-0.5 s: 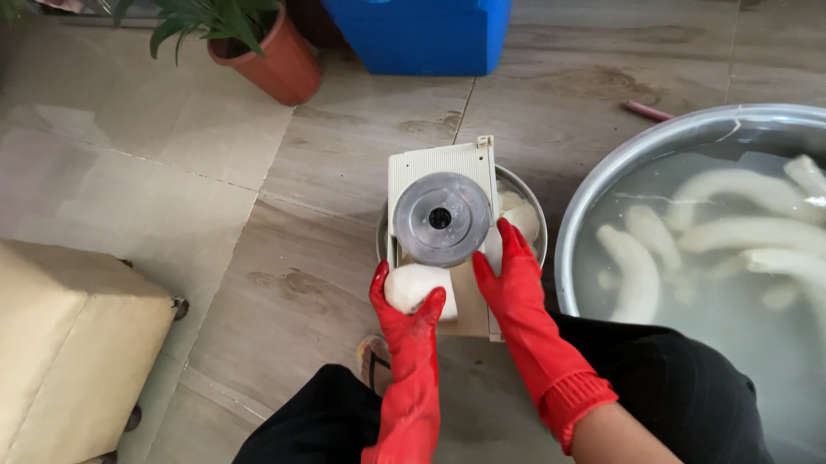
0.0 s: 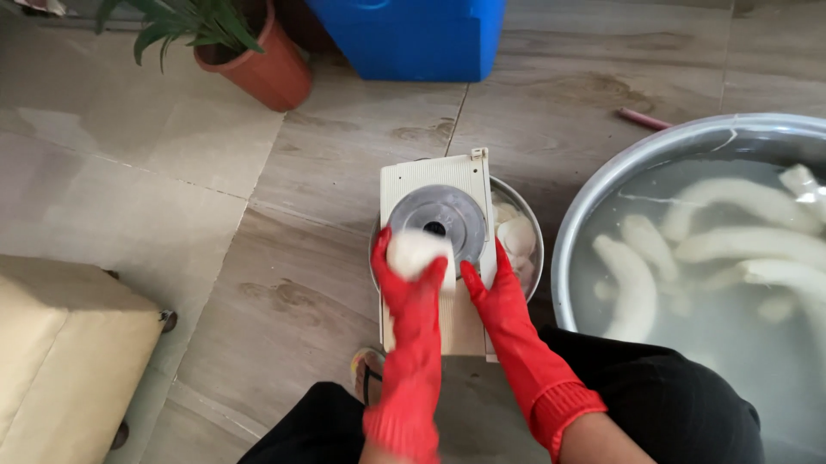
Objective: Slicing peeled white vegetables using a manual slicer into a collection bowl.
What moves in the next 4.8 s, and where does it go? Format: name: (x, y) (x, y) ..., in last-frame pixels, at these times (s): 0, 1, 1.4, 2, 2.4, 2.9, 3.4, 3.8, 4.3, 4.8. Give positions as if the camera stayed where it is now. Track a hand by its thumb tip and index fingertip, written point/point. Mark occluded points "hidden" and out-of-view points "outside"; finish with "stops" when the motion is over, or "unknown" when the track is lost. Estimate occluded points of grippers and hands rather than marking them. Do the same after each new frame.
peeled white vegetable chunk: (418, 255) (407, 284) (413, 254) (407, 285) (405, 302) (411, 306) (429, 311) (435, 307) (434, 323) (440, 273)
left hand: (446, 256)/(386, 229) (432, 284)/(371, 263) (440, 254)/(379, 224) (431, 271)/(375, 258) (424, 306)/(368, 279) (438, 328)/(387, 286) (446, 339)/(412, 290) (455, 339)/(432, 278) (453, 348)/(421, 297) (462, 297)/(426, 241)
right hand: (457, 260)/(489, 234) (456, 264)/(489, 237) (457, 263)/(493, 235) (462, 265)/(503, 233) (455, 278)/(464, 257) (439, 307)/(438, 284) (475, 256)/(489, 228) (457, 254)/(487, 240) (456, 254)/(485, 240) (464, 255)/(478, 238)

